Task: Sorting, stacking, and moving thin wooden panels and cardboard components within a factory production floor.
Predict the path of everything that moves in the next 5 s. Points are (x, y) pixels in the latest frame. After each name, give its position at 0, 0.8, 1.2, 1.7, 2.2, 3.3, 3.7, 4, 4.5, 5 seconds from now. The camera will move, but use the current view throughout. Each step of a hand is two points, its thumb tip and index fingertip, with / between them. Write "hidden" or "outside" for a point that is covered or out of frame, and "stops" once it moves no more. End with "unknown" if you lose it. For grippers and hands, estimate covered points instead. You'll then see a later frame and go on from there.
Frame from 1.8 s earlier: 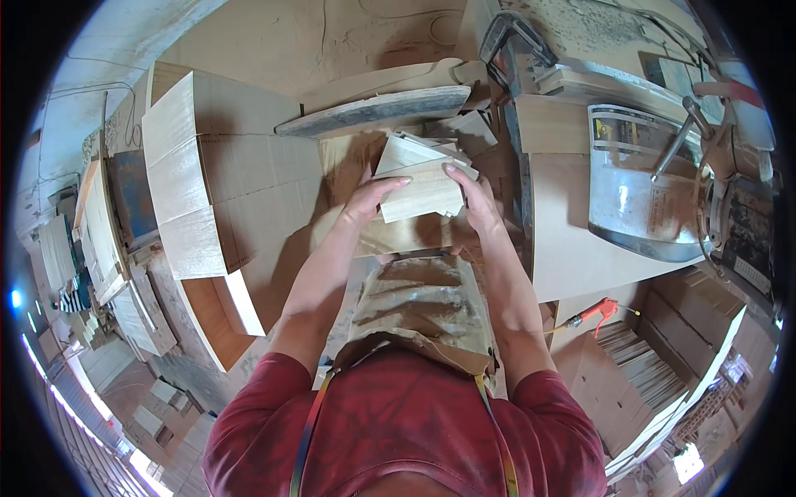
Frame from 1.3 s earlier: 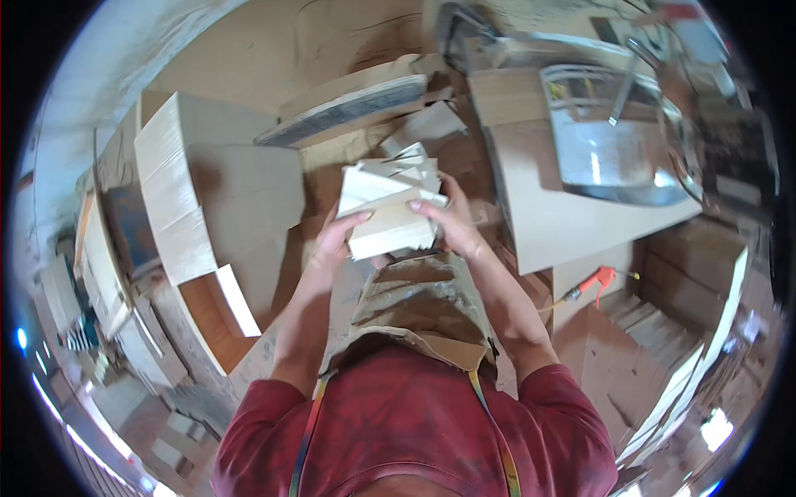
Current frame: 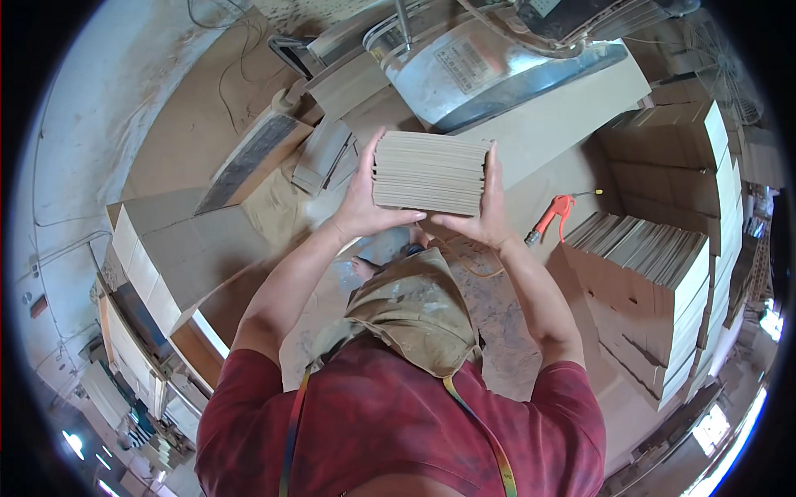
thick stack of thin wooden panels: (430, 174) (444, 171) (453, 177) (422, 202) (254, 350) (238, 322) (224, 335) (222, 332) (194, 351) (194, 351)
small stack of thin wooden panels: (322, 155) (322, 155) (322, 155) (322, 155) (322, 155) (322, 155) (322, 155) (322, 155) (423, 132) (425, 185)
left hand: (416, 216)/(373, 130) (427, 210)/(390, 130) (447, 209)/(416, 134) (442, 220)/(409, 165) (366, 286)/(343, 245) (300, 275)/(317, 261) (296, 290)/(310, 274) (290, 319)/(302, 298) (423, 264)/(428, 265) (426, 188)/(446, 193)
right hand: (432, 216)/(485, 139) (449, 211)/(485, 141) (474, 210)/(490, 156) (482, 213)/(487, 152) (402, 246)/(355, 175) (277, 220)/(290, 225) (275, 236)/(290, 240) (308, 246)/(306, 249) (414, 105)/(435, 91) (426, 165)/(442, 132)

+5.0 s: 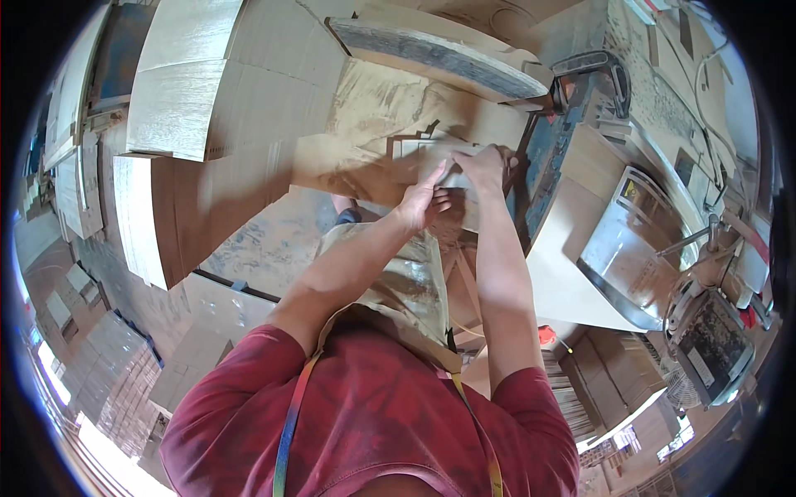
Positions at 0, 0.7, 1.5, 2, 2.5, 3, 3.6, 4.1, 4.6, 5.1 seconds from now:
small stack of thin wooden panels: (445, 164) (444, 169) (518, 217) (525, 230) (519, 214) (516, 204) (510, 176) (377, 99) (335, 52) (358, 32)
left hand: (441, 164)/(446, 181) (428, 157)/(441, 175) (501, 218)/(527, 140) (490, 226)/(527, 177) (510, 190)/(518, 164) (518, 165)/(524, 152) (499, 155)/(479, 152) (341, 96)/(362, 90) (306, 79)/(325, 73) (336, 90)/(346, 76)
right hand: (457, 148)/(494, 142) (449, 166)/(464, 151) (525, 238)/(548, 228) (513, 240)/(541, 232) (531, 231)/(534, 215) (536, 221)/(538, 201) (558, 180)/(537, 175) (500, 72)/(455, 70) (417, 3)/(406, 7) outside

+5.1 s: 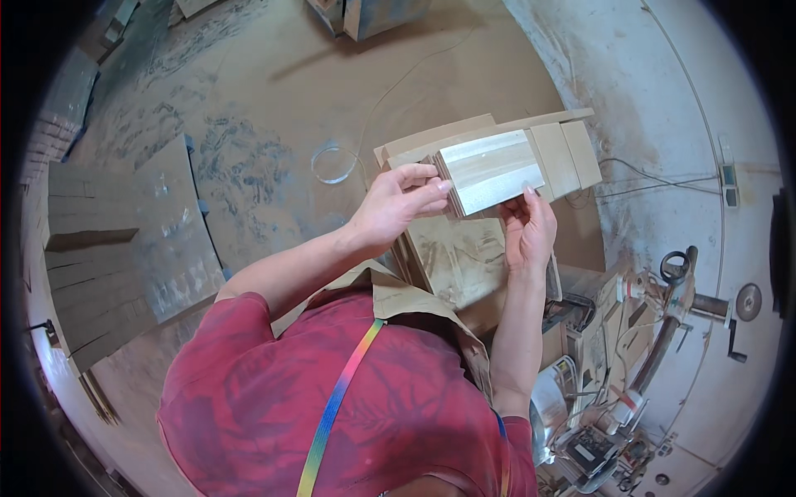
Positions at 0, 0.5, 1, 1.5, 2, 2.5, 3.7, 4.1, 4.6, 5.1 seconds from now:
small stack of thin wooden panels: (490, 171) (505, 208) (513, 213) (479, 209) (427, 180) (456, 194) (447, 176) (447, 176) hidden hidden
left hand: (440, 180)/(443, 178) (463, 237)/(463, 217) (486, 176)/(486, 161) (451, 199)/(465, 174) (401, 167)/(417, 143) (436, 189)/(449, 179) (297, 348)/(302, 348) (324, 356)/(326, 357) (336, 377)/(334, 376) (311, 451)/(310, 448)
right hand: (528, 189)/(519, 187) (543, 224)/(535, 221) (525, 241)/(507, 251) (477, 240)/(476, 260) (431, 199)/(436, 228) (458, 216)/(459, 227) (265, 362)/(258, 364) (230, 286)/(230, 280) (265, 312)/(265, 306) (244, 303)/(249, 299)

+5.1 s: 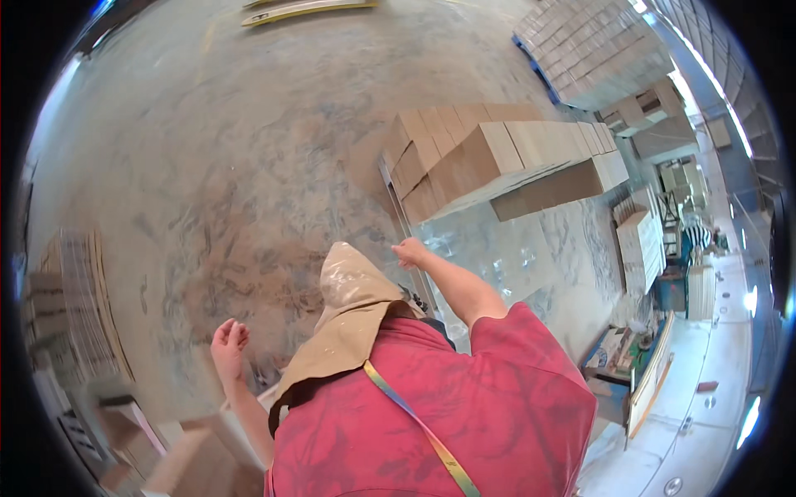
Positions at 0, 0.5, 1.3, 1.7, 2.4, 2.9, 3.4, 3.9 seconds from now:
left hand: (236, 328)/(235, 323) (204, 356)/(203, 355) (204, 351)/(214, 354) (204, 385)/(212, 382) (254, 428)/(259, 418) (289, 403)/(288, 398) (251, 385)/(257, 382) (228, 433)/(234, 423)
right hand: (396, 254)/(401, 262) (285, 219)/(290, 218) (191, 217)/(194, 218) (144, 334)/(146, 332) (248, 459)/(241, 451) (303, 479)/(300, 472) (293, 494)/(287, 492) (301, 490)/(303, 481)

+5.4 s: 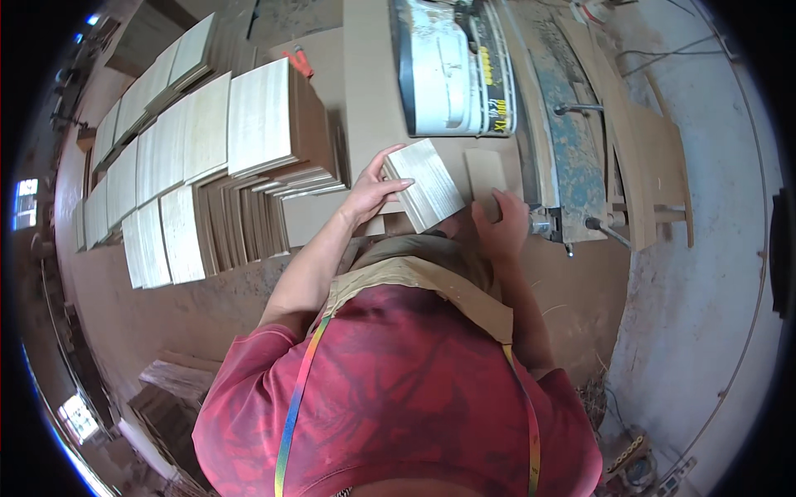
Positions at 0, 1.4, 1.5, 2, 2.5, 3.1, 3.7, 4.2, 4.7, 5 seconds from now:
thin wooden panel: hidden hidden hidden (466, 182) (492, 157) hidden hidden hidden hidden hidden
thin wooden panel: hidden hidden hidden hidden hidden hidden (469, 180) (499, 151) hidden hidden
thin wooden panel: hidden hidden hidden hidden hidden hidden hidden hidden (499, 173) (500, 151)
right hand: (473, 209)/(489, 191) (469, 167)/(489, 153) (462, 164)/(482, 146) (448, 218)/(469, 191) (472, 160)/(491, 145) (479, 194)/(499, 178) (452, 212)/(477, 187) (475, 152)/(493, 137) (478, 202)/(502, 184) (475, 159)/(496, 143)

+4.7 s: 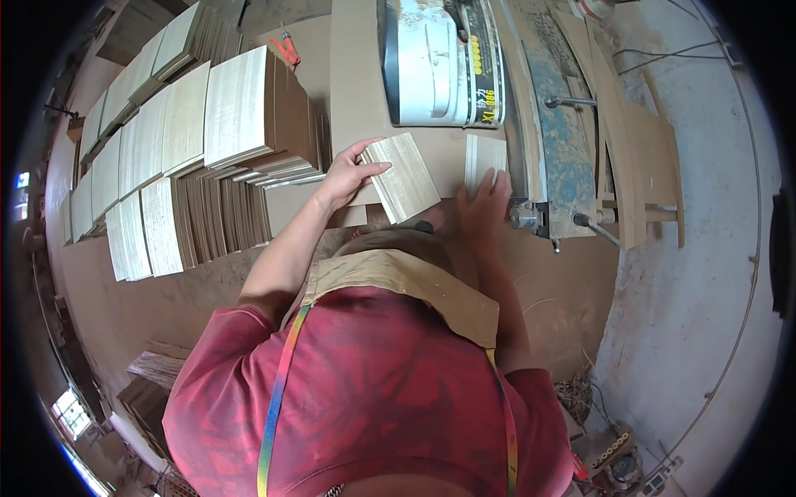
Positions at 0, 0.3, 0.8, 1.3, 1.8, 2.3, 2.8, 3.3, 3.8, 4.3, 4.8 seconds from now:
thin wooden panel: (486, 164) (488, 142) hidden hidden hidden hidden hidden hidden hidden hidden hidden
thin wooden panel: hidden hidden (489, 168) (491, 134) hidden hidden hidden hidden hidden hidden hidden
thin wooden panel: hidden hidden hidden (418, 163) (487, 141) hidden hidden hidden hidden hidden hidden
thin wooden panel: hidden hidden hidden hidden hidden (478, 176) (492, 138) hidden hidden hidden hidden
thin wooden panel: hidden hidden hidden hidden hidden hidden (426, 162) (488, 154) (492, 134) hidden hidden
thin wooden panel: hidden hidden hidden hidden hidden hidden hidden hidden (432, 167) (484, 140) hidden
right hand: (464, 193)/(488, 175) (462, 149)/(484, 134) (468, 194)/(490, 180) (420, 188)/(432, 164) (468, 155)/(486, 141) (459, 203)/(479, 185) (434, 167)/(450, 144) (469, 175)/(488, 160) (426, 189)/(443, 168) (463, 149)/(481, 133) (443, 205)/(459, 181)

